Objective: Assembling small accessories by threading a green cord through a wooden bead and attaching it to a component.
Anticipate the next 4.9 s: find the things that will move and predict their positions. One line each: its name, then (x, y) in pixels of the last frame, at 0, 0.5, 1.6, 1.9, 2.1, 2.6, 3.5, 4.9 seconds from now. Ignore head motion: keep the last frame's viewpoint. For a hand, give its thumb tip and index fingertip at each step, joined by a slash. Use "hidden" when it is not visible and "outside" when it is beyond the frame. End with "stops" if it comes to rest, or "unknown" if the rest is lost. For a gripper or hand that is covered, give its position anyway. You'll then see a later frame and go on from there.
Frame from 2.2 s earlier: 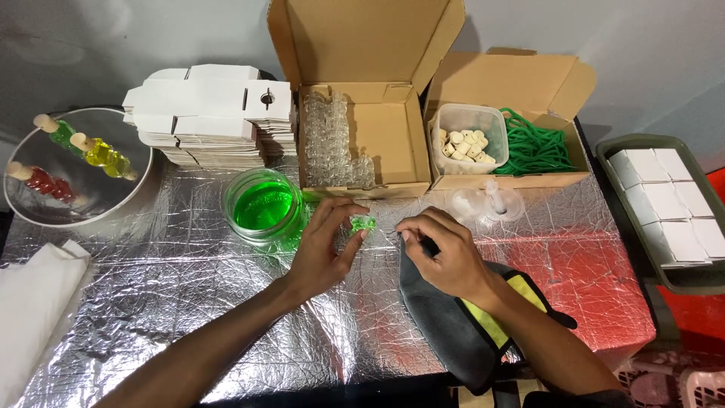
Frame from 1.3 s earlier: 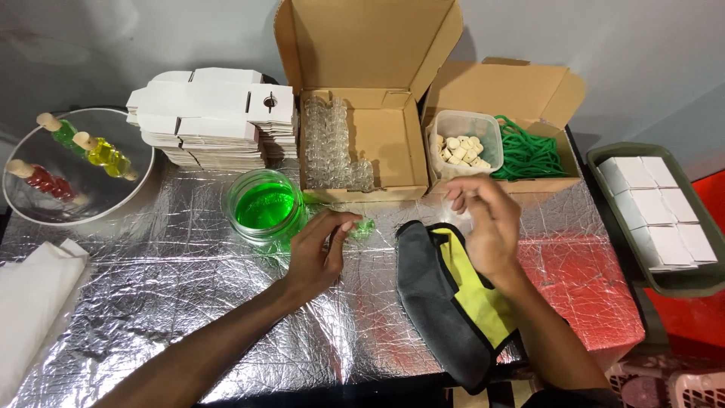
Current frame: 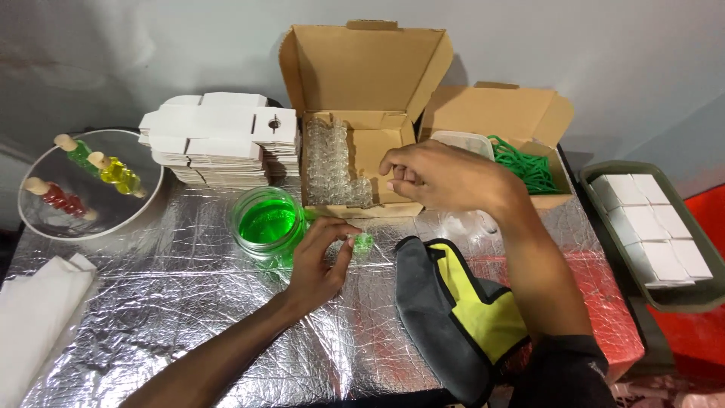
wooden bead cap: hidden hidden hidden (427, 162) (388, 200) (378, 215) (360, 241) (358, 242)
left hand: (350, 238)/(360, 233) (348, 240)/(358, 234) (351, 237)/(360, 228) (356, 239)/(358, 224) (363, 249)/(351, 218) (359, 246)/(352, 221) (364, 251)/(363, 234) (354, 247)/(363, 229)
right hand: (397, 186)/(397, 184) (465, 154)/(460, 156) (473, 153)/(461, 147) (437, 164)/(427, 149) (399, 201)/(386, 189) (366, 241)/(362, 241) (537, 141)/(537, 134) (724, 127)/(707, 118)

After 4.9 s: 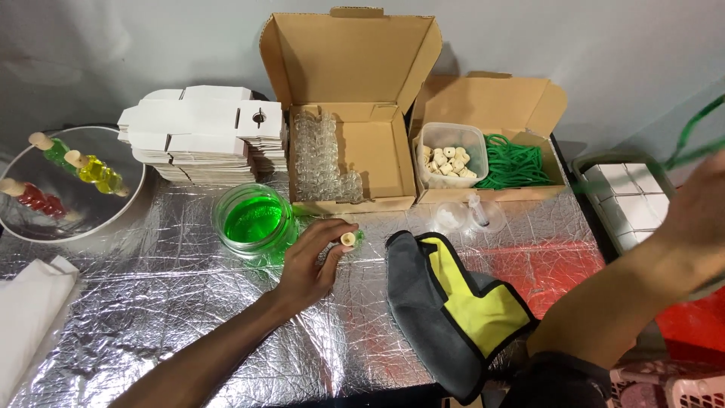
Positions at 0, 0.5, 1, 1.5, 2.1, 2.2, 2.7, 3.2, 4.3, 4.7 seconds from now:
wooden bead cap: (348, 239) (355, 262) (357, 269) hidden hidden hidden (366, 293) (378, 311) (345, 242) (346, 244)
green cord: (691, 134) (446, 206) (379, 276) (418, 287) (419, 294) (419, 293) (416, 285) (424, 294) (412, 296) (413, 298)
left hand: (345, 245)/(352, 226) (352, 261)/(364, 250) (356, 270)/(365, 262) (361, 303)/(378, 289) (362, 299)/(381, 293) (359, 297)/(380, 294) (347, 297)/(371, 287) (370, 298)/(392, 299) (348, 247)/(349, 231) (351, 252)/(349, 234)
right hand: (722, 115)/(704, 106) (474, 218)/(434, 212) (409, 250)/(384, 234) (350, 270)/(346, 277) (351, 279)/(356, 286) (353, 281)/(361, 288) (355, 266)/(357, 276) (350, 200)/(354, 222) (370, 231)/(366, 241) (371, 237)/(371, 249)

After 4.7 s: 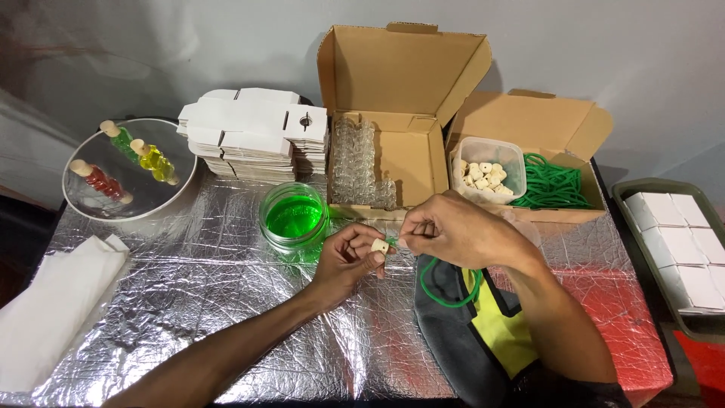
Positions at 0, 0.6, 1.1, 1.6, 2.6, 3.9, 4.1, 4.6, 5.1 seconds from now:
wooden bead cap: (379, 246) (381, 250) (380, 253) (380, 253) (378, 249) (390, 265) (389, 265) (386, 263) (380, 253)
green cord: (446, 304) (448, 304) (445, 307) (444, 307) (445, 306) (439, 325) (439, 327) (435, 205) (447, 251)
left hand: (385, 254)/(383, 237) (389, 262)/(386, 242) (389, 264)/(381, 242) (390, 262)/(379, 240) (389, 259)/(379, 237) (399, 278)/(395, 259) (402, 279)/(404, 258) (395, 272)/(399, 260) (383, 262)/(390, 241)
right hand: (408, 241)/(407, 252) (409, 249)/(412, 257) (397, 251)/(396, 262) (398, 246)/(390, 254) (395, 248)/(396, 263) (394, 256)/(392, 263) (399, 261)/(397, 262) (531, 114)/(528, 120) (542, 226)/(542, 229)

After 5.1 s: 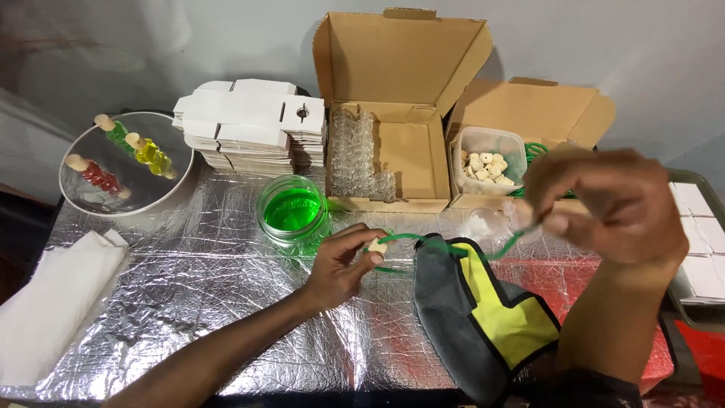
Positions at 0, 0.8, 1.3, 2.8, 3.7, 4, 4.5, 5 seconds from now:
wooden bead cap: (377, 247) (391, 243) (433, 196) (452, 194) (456, 177) (462, 159) (447, 222) (444, 249)
green cord: (444, 245) (423, 301) (406, 215) (422, 237) (432, 232) (436, 224) (410, 240) (411, 249)
left hand: (380, 257)/(388, 235) (368, 245)/(366, 201) (379, 253)/(386, 222) (396, 328)/(414, 313) (402, 310)/(399, 349) (403, 315)/(401, 353) (408, 295)/(421, 260) (408, 318)/(390, 217)
right hand: (541, 219)/(541, 222) (389, 259)/(372, 237) (429, 204)/(413, 198) (448, 203)/(430, 191) (452, 186)/(442, 179) (460, 162)/(442, 149) (445, 242)/(434, 220) (438, 276)/(428, 238)

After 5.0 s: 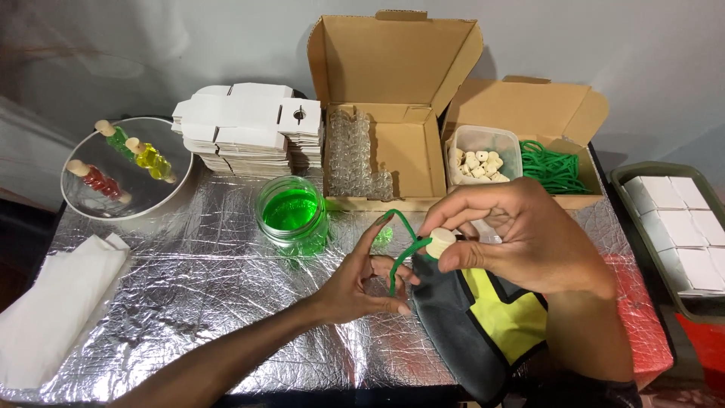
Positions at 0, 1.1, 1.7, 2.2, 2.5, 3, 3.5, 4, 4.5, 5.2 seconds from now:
wooden bead cap: (439, 243) (483, 171) (415, 284) (377, 258) (381, 262) (380, 245) (382, 240) (393, 239) (388, 245) (379, 252)
green cord: (408, 245) (435, 209) (389, 304) (370, 307) (367, 303) (363, 289) (361, 292) (373, 245) (367, 273) (362, 301)
left hand: (406, 313)/(387, 215) (379, 295)/(366, 309) (363, 289)/(405, 245) (362, 260)/(399, 237) (366, 256)/(401, 230) (363, 246)/(373, 270) (367, 244)/(381, 265) (355, 239)/(368, 250) (352, 241)/(375, 228) (363, 243)/(380, 274)
right hand: (434, 268)/(424, 233) (479, 182)/(469, 164) (419, 301)/(391, 284) (379, 274)/(364, 266) (383, 275)/(364, 266) (385, 255)/(374, 234) (393, 245)/(378, 233) (408, 234)/(388, 228) (399, 245)/(383, 248) (392, 244)/(378, 254)

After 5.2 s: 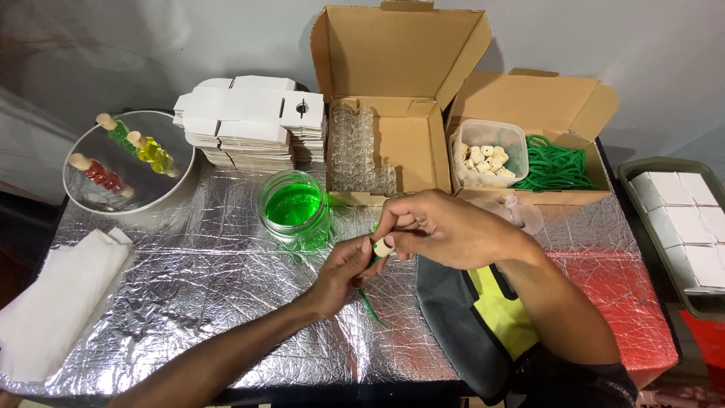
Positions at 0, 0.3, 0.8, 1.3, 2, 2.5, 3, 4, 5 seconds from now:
wooden bead cap: (383, 247) (387, 239) (376, 241) (403, 204) (514, 163) (470, 249) (428, 280) stops
green cord: (365, 296) (369, 289) (363, 292) (386, 227) (438, 207) (413, 242) (391, 260) (393, 283) (403, 263)
left hand: (366, 238)/(383, 269) (372, 228)/(373, 262) (367, 237)/(371, 260) (367, 237)/(373, 267) (376, 241)/(395, 233) (368, 239)/(376, 249) (383, 263)/(397, 260) (406, 301)/(397, 311) (378, 248)/(396, 242)
right hand: (395, 239)/(382, 249) (395, 232)/(383, 243) (381, 244)/(368, 229) (415, 222)/(400, 202) (510, 173)/(512, 162) (513, 212)/(498, 188) (423, 262)/(406, 252) (389, 268)/(394, 268) (420, 232)/(422, 240)

